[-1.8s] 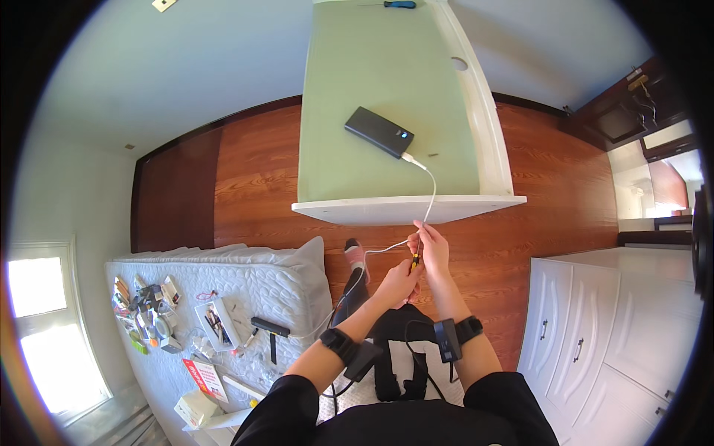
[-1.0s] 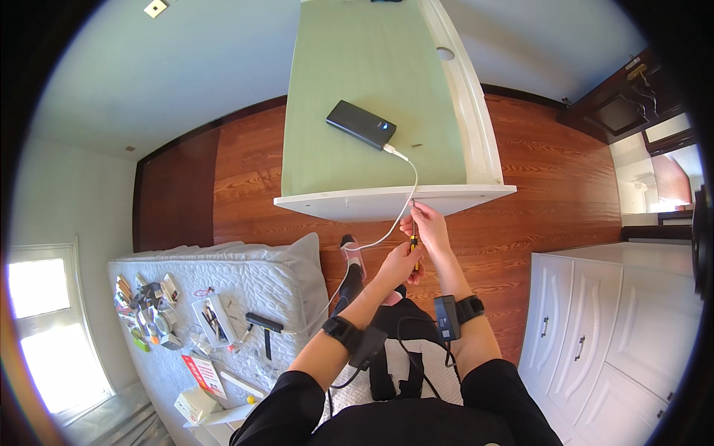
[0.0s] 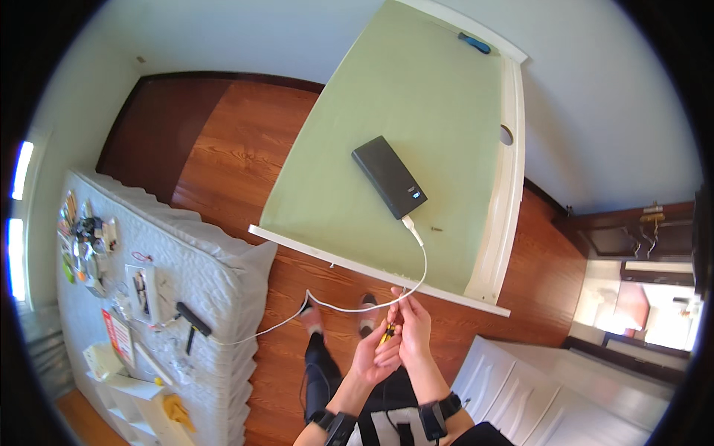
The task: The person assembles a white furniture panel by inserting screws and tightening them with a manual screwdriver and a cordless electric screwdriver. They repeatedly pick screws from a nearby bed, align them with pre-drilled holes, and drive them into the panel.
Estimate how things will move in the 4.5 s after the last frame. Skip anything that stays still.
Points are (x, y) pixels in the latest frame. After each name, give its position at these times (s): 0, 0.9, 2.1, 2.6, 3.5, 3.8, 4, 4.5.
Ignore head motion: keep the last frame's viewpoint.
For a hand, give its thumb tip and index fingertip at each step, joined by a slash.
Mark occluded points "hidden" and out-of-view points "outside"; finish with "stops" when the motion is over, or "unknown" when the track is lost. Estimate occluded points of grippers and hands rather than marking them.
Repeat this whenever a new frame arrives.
yellow and black manual screwdriver: (390, 330) (398, 335) (405, 332) (400, 335) (401, 338) (404, 342) (407, 340) (402, 334)
silver screw: hidden (410, 293) (413, 306) (415, 300) (422, 305) (424, 296) stops
left hand: (382, 319)/(393, 328) (391, 326)/(401, 339) (401, 334)/(410, 348) (395, 329)/(406, 344) (410, 337)/(400, 347) (403, 332)/(420, 346) (400, 329)/(412, 345) (409, 336)/(402, 339)
right hand: (401, 297)/(392, 290) (406, 311)/(395, 325) (410, 312)/(404, 324) (413, 307)/(412, 319) (423, 305)/(420, 306) (421, 304)/(418, 298) (421, 307)/(420, 301) (423, 304)/(425, 303)

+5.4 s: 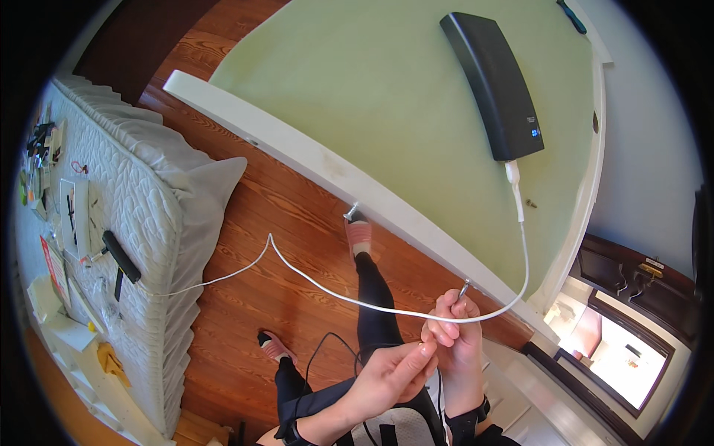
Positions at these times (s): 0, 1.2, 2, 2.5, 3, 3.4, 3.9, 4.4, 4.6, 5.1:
yellow and black manual screwdriver: (430, 340) (424, 354) (428, 356) (429, 351) (425, 345) (426, 361) (435, 345) (428, 347) (426, 344) (414, 376)
silver screw: (465, 287) (464, 297) (477, 284) (478, 282) (476, 280) (480, 280) (476, 282) hidden hidden hidden
long silver screw: (351, 212) (351, 212) (351, 212) (351, 212) (351, 212) (351, 212) (351, 212) (351, 212) (351, 212) (372, 207)
left hand: (427, 342)/(425, 376) (417, 331)/(422, 373) (425, 339)/(430, 380) (447, 356)/(437, 375) (443, 350)/(416, 358) (437, 326)/(450, 365) (443, 334)/(447, 374) (450, 346)/(433, 364) (438, 345)/(431, 363) (373, 222)/(365, 225)
right hand: (460, 301)/(443, 297) (462, 302)/(447, 302) (476, 295)/(461, 287) (480, 291)/(461, 290) (479, 286)/(464, 277) (482, 286)/(470, 279) (480, 286)/(464, 282) (483, 290)/(467, 287) (468, 290)/(457, 288) (450, 317)/(428, 321)

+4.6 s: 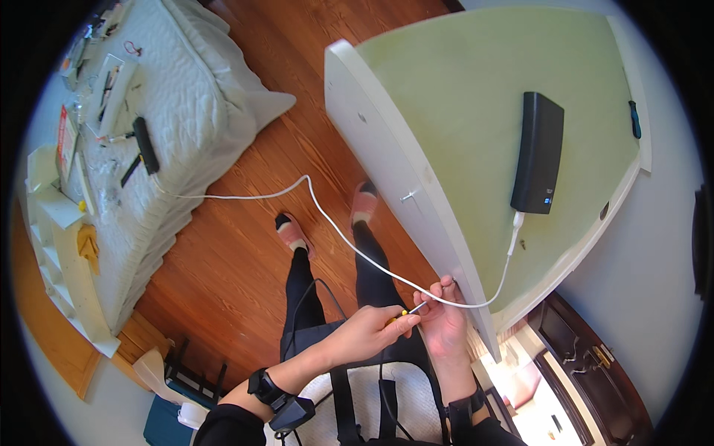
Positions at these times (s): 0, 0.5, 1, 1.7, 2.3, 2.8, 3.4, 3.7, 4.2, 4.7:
yellow and black manual screwdriver: (403, 314) (386, 337) (340, 317) (164, 239) (118, 209) stops
black electric screwdriver: (145, 146) (145, 146) (145, 146) (145, 146) (205, 178) (307, 262) (318, 273) (319, 274) (326, 271) (329, 256)
white charging cable: (307, 177) (307, 177) (307, 177) (307, 177) (311, 175) (325, 211) (339, 215) (330, 201) (340, 209) (345, 199)
left hand: (413, 319)/(400, 332) (410, 205)/(402, 204) (343, 338)/(343, 329) (132, 195)/(125, 205) (208, 223)/(208, 196) (295, 268)/(312, 280) (286, 263)/(325, 278) (298, 284)/(321, 284) (310, 292)/(327, 274) (312, 276)/(323, 266)
right hand: (450, 286)/(442, 281) (430, 300)/(413, 296) (392, 263)/(370, 252) (231, 219)/(236, 209) (284, 193)/(287, 172) (390, 246)/(361, 213) (402, 238)/(368, 207) (397, 239)/(366, 208) (405, 238)/(372, 207) (401, 234)/(369, 201)

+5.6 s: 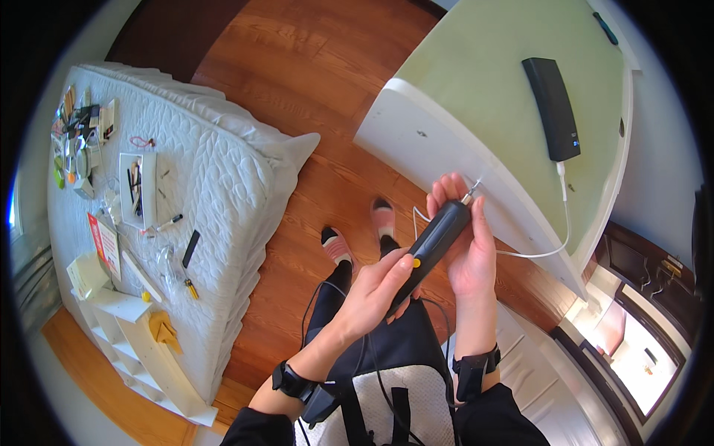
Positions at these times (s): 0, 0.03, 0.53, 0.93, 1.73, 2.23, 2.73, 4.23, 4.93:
black electric screwdriver: (428, 251) (429, 251) (427, 252) (429, 253) (429, 254) (429, 255) (430, 256) (228, 240) (305, 251)
short dark screw: (570, 187) (570, 187) (570, 187) (570, 187) (570, 187) (570, 187) (570, 187) (574, 192) (531, 187)
white charging cable: (415, 209) (416, 210) (414, 194) (416, 189) (416, 192) (415, 191) (415, 193) (410, 191) (396, 221)
left hand: (410, 259)/(423, 263) (407, 257)/(424, 264) (419, 269)/(418, 262) (425, 273)/(420, 263) (424, 276)/(421, 265) (423, 276)/(419, 266) (424, 277)/(420, 265) (215, 243)/(245, 235) (313, 269)/(320, 275)
right hand: (487, 198)/(454, 177) (489, 198)/(454, 177) (484, 212)/(440, 192) (480, 217)/(442, 195) (490, 197)/(455, 177) (488, 194)/(453, 175) (489, 190)/(452, 171) (579, 196)/(583, 194) (451, 224)/(445, 206)

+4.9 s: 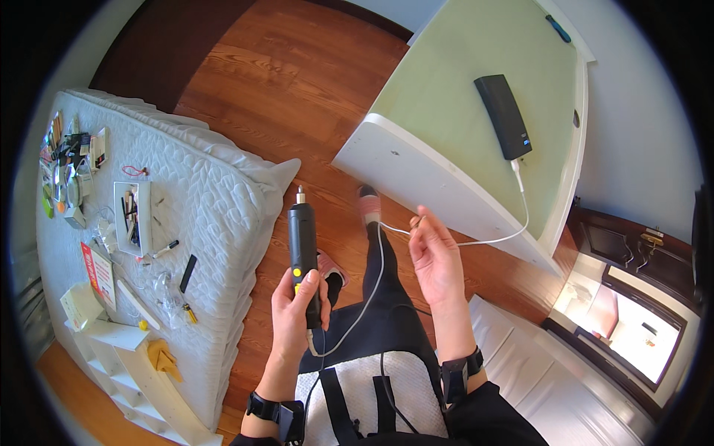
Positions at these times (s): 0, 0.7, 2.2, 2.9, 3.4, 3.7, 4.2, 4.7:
black electric screwdriver: (303, 260) (290, 261) (376, 256) (387, 260) (402, 255) (403, 255) stops
short dark screw: (493, 184) (445, 189) stops
white charging cable: (379, 224) (379, 226) (413, 229) (417, 236) (392, 215) (392, 214) (394, 209) (390, 205)
left hand: (313, 271)/(319, 277) (296, 270)/(305, 269) (382, 279)/(372, 273) (387, 289)/(383, 263) (398, 279)/(395, 261) (398, 281)/(393, 261) (408, 263)/(407, 271) (409, 270)/(407, 274)
right hand: (425, 223)/(418, 210) (444, 199)/(440, 188) (442, 193)/(437, 187) (445, 192)/(437, 187) (444, 192)/(436, 187) (444, 191)/(436, 184) (444, 191)/(434, 187) (450, 195)/(423, 190)

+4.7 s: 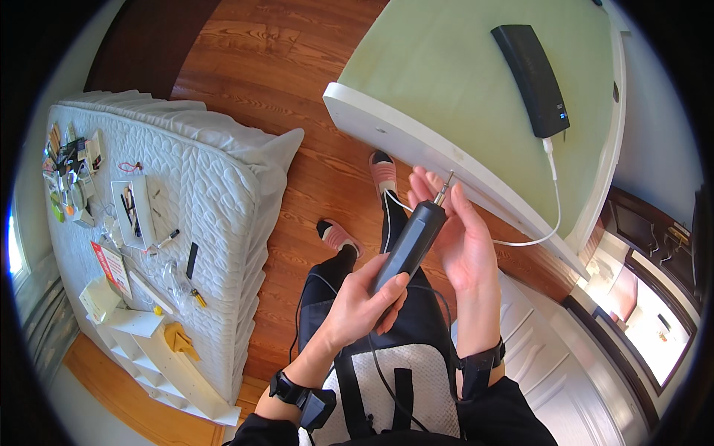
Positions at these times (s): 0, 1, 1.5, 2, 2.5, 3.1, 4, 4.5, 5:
yellow and black manual screwdriver: (197, 297) (197, 297) (197, 297) (197, 297) (197, 297) (197, 297) (184, 299) (395, 254) (407, 254)
black electric screwdriver: (407, 252) (400, 243) (394, 237) (393, 235) (308, 247) (193, 229) (185, 233) stops
white charging cable: (386, 193) (394, 195) (406, 209) (384, 178) (442, 239) (330, 231) (326, 194) stops
left hand: (406, 275)/(407, 275) (408, 266)/(412, 272) (402, 266)/(422, 283) (421, 283)/(408, 244) (348, 279)/(351, 265) (217, 228)/(212, 228) (189, 294)/(186, 293) (395, 246)/(399, 230) (408, 241)/(408, 227)
right hand: (462, 183)/(429, 172) (481, 181)/(471, 128) (467, 185)/(430, 131) (478, 199)/(449, 135) (484, 210)/(473, 130) (498, 154)/(493, 108) (484, 152)/(485, 109) (438, 162)/(421, 120) (434, 169)/(415, 120)

